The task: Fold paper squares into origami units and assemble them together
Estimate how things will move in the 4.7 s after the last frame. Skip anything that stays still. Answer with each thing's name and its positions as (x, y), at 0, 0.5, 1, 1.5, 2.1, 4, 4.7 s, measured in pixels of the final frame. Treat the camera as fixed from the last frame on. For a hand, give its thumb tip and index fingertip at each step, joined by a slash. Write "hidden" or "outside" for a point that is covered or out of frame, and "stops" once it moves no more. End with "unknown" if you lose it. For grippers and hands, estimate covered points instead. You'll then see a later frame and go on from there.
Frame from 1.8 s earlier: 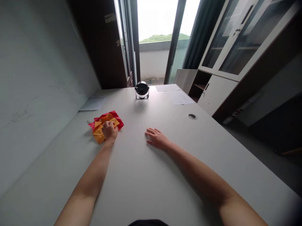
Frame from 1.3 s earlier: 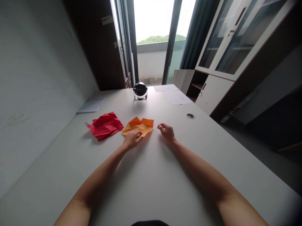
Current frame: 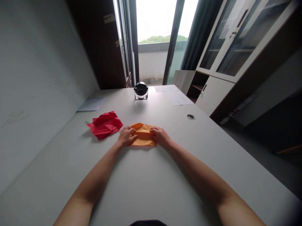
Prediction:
orange origami paper: (143, 135) (144, 137) (146, 134) (146, 132) (143, 131) (145, 131) (148, 131)
left hand: (137, 136)/(136, 132) (136, 133)/(135, 133) (137, 130)/(137, 128) (137, 130)/(137, 128) (132, 126)/(134, 127) (133, 126)/(134, 127) (139, 132)/(140, 129)
right hand: (151, 136)/(149, 133) (155, 130)/(154, 131) (158, 126)/(158, 128) (156, 127)/(155, 127) (153, 131)/(152, 128) (154, 129)/(151, 127) (154, 128)/(153, 127)

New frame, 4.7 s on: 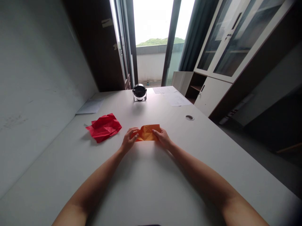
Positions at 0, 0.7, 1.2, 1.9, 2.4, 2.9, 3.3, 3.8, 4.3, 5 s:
orange origami paper: (147, 133) (151, 136) (146, 134) (140, 143) (141, 144) (134, 136) (140, 134) (142, 131) (143, 131) (140, 131)
left hand: (138, 134)/(139, 131) (144, 143)/(147, 136) (143, 139)/(144, 131) (140, 135)/(142, 135) (141, 136)/(140, 141) (128, 128)/(130, 132) (131, 130)/(132, 132) (134, 131)/(134, 132) (139, 134)/(140, 132) (134, 131)/(136, 130)
right hand: (153, 130)/(152, 129) (157, 128)/(156, 126) (151, 132)/(149, 131) (148, 138)/(147, 141) (146, 139)/(148, 142) (151, 132)/(149, 138) (140, 142)/(141, 139) (144, 139)/(145, 132) (144, 138)/(143, 138) (149, 135)/(149, 136)

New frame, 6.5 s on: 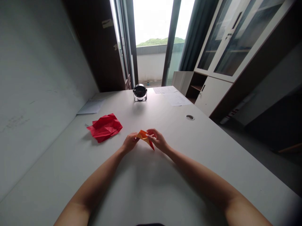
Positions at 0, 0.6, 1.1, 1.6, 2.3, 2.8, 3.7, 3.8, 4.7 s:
left hand: (142, 137)/(143, 139) (140, 136)/(141, 138) (141, 136)/(142, 138) (144, 137)/(144, 130) (138, 139)/(140, 132) (139, 140)/(142, 138) (141, 139)/(143, 135) (141, 139)/(142, 135) (141, 140)/(146, 137)
right hand: (148, 136)/(147, 132) (148, 137)/(149, 138) (147, 137)/(146, 136) unknown

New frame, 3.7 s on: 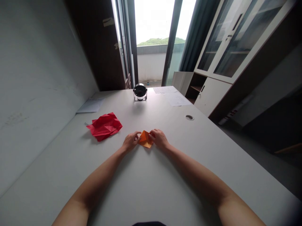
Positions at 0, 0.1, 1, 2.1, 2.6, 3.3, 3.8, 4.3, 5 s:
left hand: (141, 138)/(142, 134) (141, 138)/(142, 134) (141, 140)/(146, 136) (143, 142)/(146, 137) (142, 143)/(146, 138) (143, 142)/(145, 138) (141, 138)/(144, 133) (139, 132)/(140, 132) (136, 138)/(142, 138)

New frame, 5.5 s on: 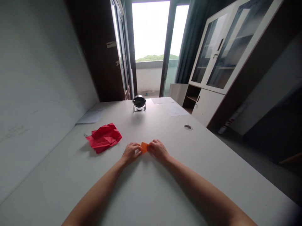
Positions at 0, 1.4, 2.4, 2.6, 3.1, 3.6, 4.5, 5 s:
left hand: (142, 152)/(143, 151) (143, 155)/(145, 145) (141, 150)/(144, 146) (142, 149)/(144, 147) (144, 150)/(145, 148) (140, 148)/(143, 144) (143, 147)/(145, 142) (141, 146)/(143, 141)
right hand: (149, 147)/(150, 148) (155, 141)/(155, 143) (148, 148)/(147, 148) (146, 148)/(147, 148) (147, 146)/(145, 147) (146, 147)/(145, 147) stops

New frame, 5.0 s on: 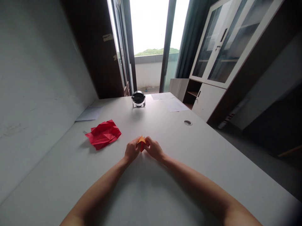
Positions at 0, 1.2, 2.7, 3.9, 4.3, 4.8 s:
left hand: (141, 142)/(143, 137) (144, 148)/(147, 139) (140, 147)/(140, 146) (140, 145)/(141, 140) (140, 145)/(141, 143) (139, 145)/(141, 143)
right hand: (145, 144)/(145, 144) (149, 142)/(148, 139) (148, 145)/(147, 145) (147, 143)/(147, 143) stops

